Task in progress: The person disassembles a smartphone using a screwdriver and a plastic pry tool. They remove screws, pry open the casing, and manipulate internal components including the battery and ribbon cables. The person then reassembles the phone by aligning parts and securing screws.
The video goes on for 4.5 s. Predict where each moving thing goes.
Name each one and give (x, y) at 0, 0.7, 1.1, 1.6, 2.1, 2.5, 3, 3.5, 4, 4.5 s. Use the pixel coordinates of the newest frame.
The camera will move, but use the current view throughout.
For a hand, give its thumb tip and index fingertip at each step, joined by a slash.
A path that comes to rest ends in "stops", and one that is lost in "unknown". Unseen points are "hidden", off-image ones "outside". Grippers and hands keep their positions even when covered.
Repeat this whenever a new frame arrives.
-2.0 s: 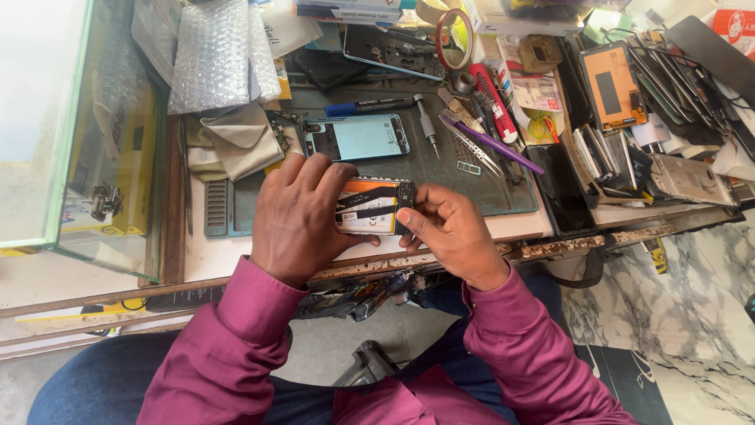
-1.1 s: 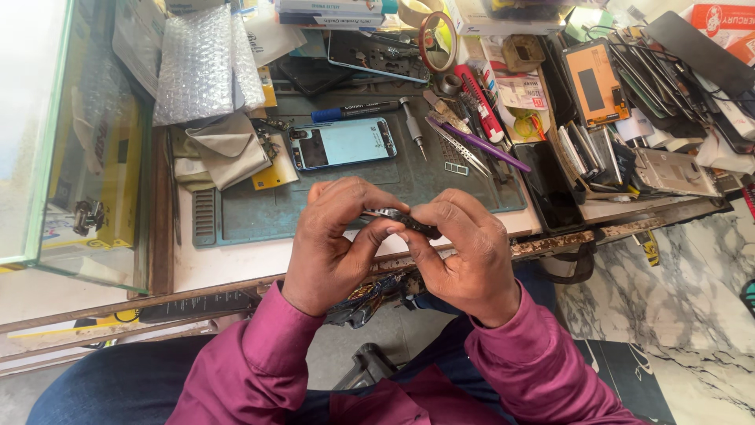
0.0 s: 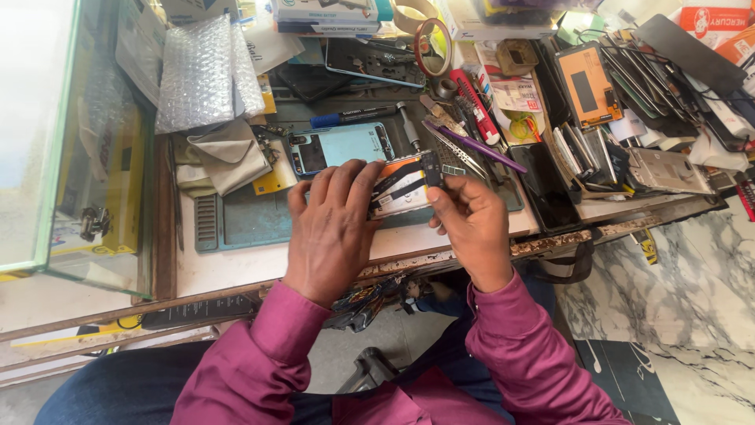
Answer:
opened smartphone with orange battery: (380, 192) (364, 201) (364, 202) (364, 202) (364, 201) (367, 205) (366, 207) (363, 220) stops
silver precision screwdriver: (409, 130) (409, 130) (409, 130) (409, 130) (409, 130) (413, 134) (428, 103) (408, 105) (392, 123) (387, 129)
left hand: (374, 223)/(375, 163) (357, 229)/(374, 180) (355, 229)/(365, 176) (354, 228)/(368, 181) (414, 246)/(399, 186) (433, 267)/(405, 187) (432, 270)/(409, 189) (434, 282)/(410, 199) (431, 284)/(411, 210) (432, 284)/(412, 209)
right hand: (430, 194)/(432, 186) (403, 203)/(418, 188) (406, 202)/(414, 187) (409, 203)/(403, 181) (416, 197)/(402, 179) (414, 139)/(420, 114) (422, 117)/(418, 100) (402, 117)/(421, 67) (386, 135)/(395, 77) (384, 139)/(389, 83)

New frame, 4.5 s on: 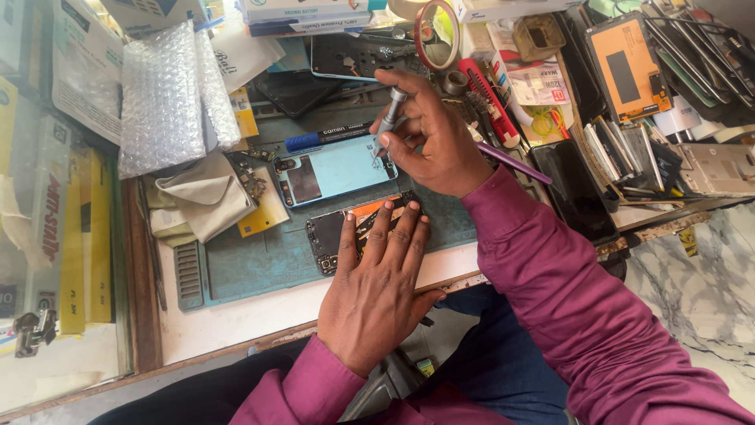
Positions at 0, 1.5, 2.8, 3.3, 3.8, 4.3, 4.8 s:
silver precision screwdriver: (386, 128) (436, 144) (427, 162) (436, 160) (429, 163) (423, 170) (423, 164)
right hand: (384, 136)/(385, 70) (436, 147)/(431, 100) (417, 177)/(416, 129) (417, 177)/(422, 127) (422, 180)/(419, 129) (410, 184)/(403, 140) (411, 180)/(408, 126)

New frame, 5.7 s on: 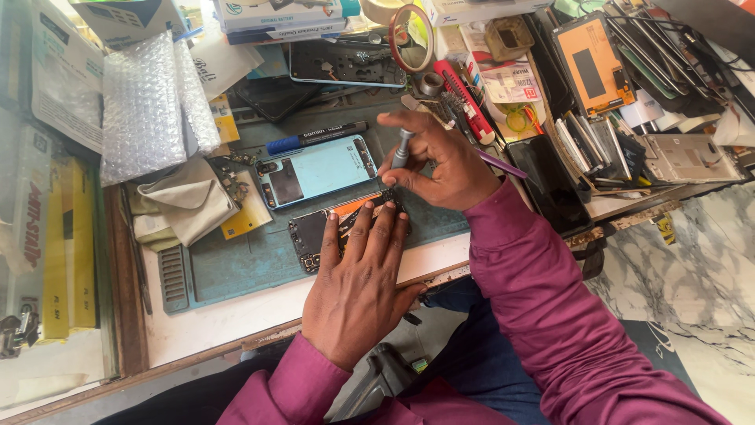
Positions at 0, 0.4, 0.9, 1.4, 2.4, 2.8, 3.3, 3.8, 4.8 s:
silver precision screwdriver: (400, 155) (416, 118) (387, 135) (410, 123) (381, 184) (381, 187) (387, 188) stops
left hand: (424, 288)/(397, 212) (425, 286)/(398, 211) (424, 284)/(398, 208) (424, 283)/(399, 208) (360, 242)/(356, 229) (360, 243)/(358, 233) (355, 236)/(355, 235) (357, 236)/(355, 236) (351, 240)/(350, 227)
right hand: (390, 178)/(387, 115) (400, 134)/(424, 80) (388, 147)/(392, 109) (400, 138)/(419, 86) (379, 212)/(377, 151) (382, 214)/(379, 154) (386, 204)/(393, 157) (390, 207)/(394, 163) (392, 198)/(395, 150)

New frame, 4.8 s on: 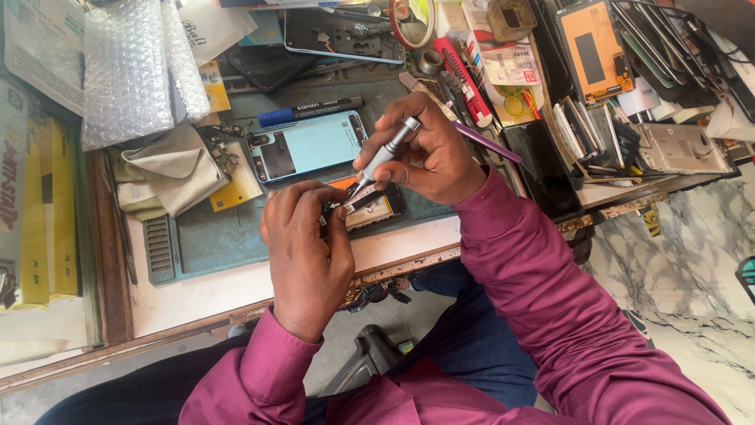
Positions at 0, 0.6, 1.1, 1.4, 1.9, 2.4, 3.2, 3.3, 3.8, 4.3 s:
silver precision screwdriver: (379, 161) (378, 167) (378, 169) (383, 163) (450, 156) (446, 190) (435, 196) (438, 194) (434, 197) (439, 188)
left hand: (339, 212)/(338, 199) (343, 213)/(341, 209) (345, 218)/(347, 212) (346, 217)/(347, 200) (385, 229)/(370, 193) (424, 278)/(395, 206) (423, 273)/(393, 206) stops
right hand: (380, 173)/(385, 124) (379, 179)/(379, 134) (376, 188)/(370, 128) (384, 177)/(383, 116) (439, 173)/(464, 114) (435, 205)/(459, 155) (421, 208)/(444, 162) (426, 213)/(443, 164) (436, 213)/(445, 164) (422, 200)/(445, 148)

